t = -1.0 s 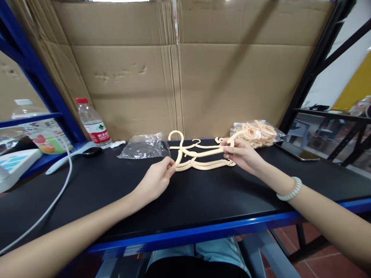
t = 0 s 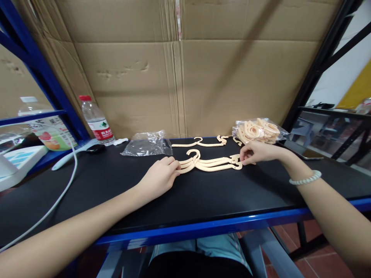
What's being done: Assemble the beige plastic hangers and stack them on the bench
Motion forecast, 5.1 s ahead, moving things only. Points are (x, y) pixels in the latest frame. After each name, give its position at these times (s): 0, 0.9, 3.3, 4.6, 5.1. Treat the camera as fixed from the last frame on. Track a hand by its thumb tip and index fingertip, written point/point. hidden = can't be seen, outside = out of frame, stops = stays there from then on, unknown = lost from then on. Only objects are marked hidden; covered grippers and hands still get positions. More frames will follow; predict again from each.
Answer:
beige plastic hanger: (194, 164) (194, 163) (199, 158) stops
beige plastic hanger: (197, 143) (197, 143) (197, 143) (196, 142) (193, 127)
beige hanger end piece: (237, 165) hidden (236, 156) stops
beige hanger end piece: (222, 140) (222, 140) (222, 140) (224, 138) (232, 124)
left hand: (177, 171)/(179, 173) (189, 180)/(187, 160) unknown
right hand: (241, 164)/(243, 164) (218, 165)/(213, 151) (246, 103)/(238, 102) (233, 139)/(230, 141) (237, 113)/(234, 112)

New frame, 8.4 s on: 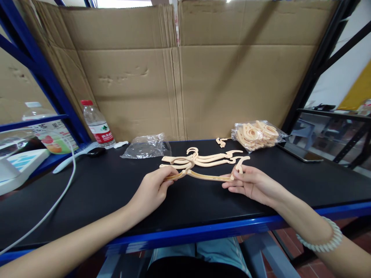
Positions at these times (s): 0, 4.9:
beige plastic hanger: (187, 171) (193, 163)
left hand: (172, 179)/(177, 180) (191, 173)/(188, 159)

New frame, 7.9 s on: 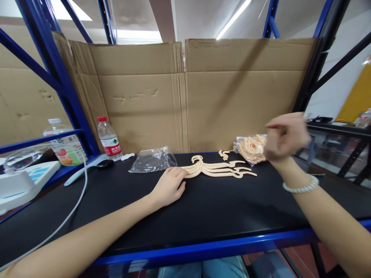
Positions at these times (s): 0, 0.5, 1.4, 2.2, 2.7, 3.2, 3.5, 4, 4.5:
beige hanger end piece: (227, 154) (227, 154) (227, 154) (228, 156) (230, 153) (212, 155) (186, 181) (176, 176) (167, 167)
left hand: (183, 182)/(189, 177) (193, 194)/(197, 196) (193, 195)/(196, 197) (193, 195)/(197, 197) (192, 199)/(198, 201) (205, 197)/(207, 189) (195, 182)/(193, 182) (185, 175)/(184, 177) (181, 174)/(177, 173)
right hand: (258, 128)/(250, 130) (230, 155)/(222, 155) (229, 154)/(221, 154) (226, 159)/(223, 160) (230, 149)/(228, 149) (219, 149)/(217, 145) (198, 190)/(198, 189) (209, 175)/(209, 174) (214, 181)/(218, 181)

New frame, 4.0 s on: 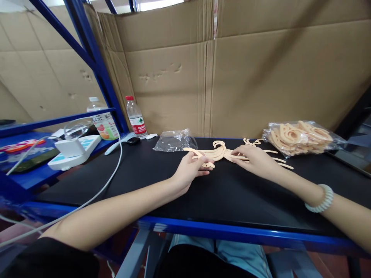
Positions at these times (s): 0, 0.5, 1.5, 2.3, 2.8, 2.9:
beige plastic hanger: (224, 156) (229, 157) (246, 148) (252, 148) (251, 152) (249, 153)
beige hanger end piece: (282, 164) hidden hidden (296, 161) (292, 165) (292, 170)
beige hanger end piece: (198, 154) (190, 145) (191, 146) (198, 146) (192, 145) (190, 145)
left hand: (208, 156)/(206, 157) (202, 155)/(198, 153) (205, 151)/(199, 154) (206, 154)/(208, 156) (203, 156)/(198, 153) (202, 154)/(196, 152)
right hand: (232, 159)/(232, 159) (236, 166)/(241, 167) (239, 152)/(237, 153) (243, 151)/(240, 153) (240, 155)/(237, 158) (238, 156)/(237, 160)

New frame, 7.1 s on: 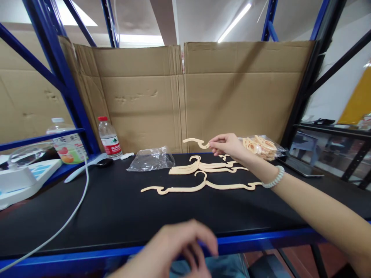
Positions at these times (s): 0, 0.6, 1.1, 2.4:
beige plastic hanger: (198, 168) (198, 167) (200, 163) (219, 167)
beige hanger end piece: (198, 142) (168, 159) (156, 158) (166, 165)
left hand: outside/(227, 260) (182, 162)/(178, 165) (172, 164)/(170, 163) (178, 176)/(174, 177)
right hand: (209, 144)/(208, 145) (202, 165)/(203, 167) (206, 164)/(208, 165) (215, 170)/(212, 174)

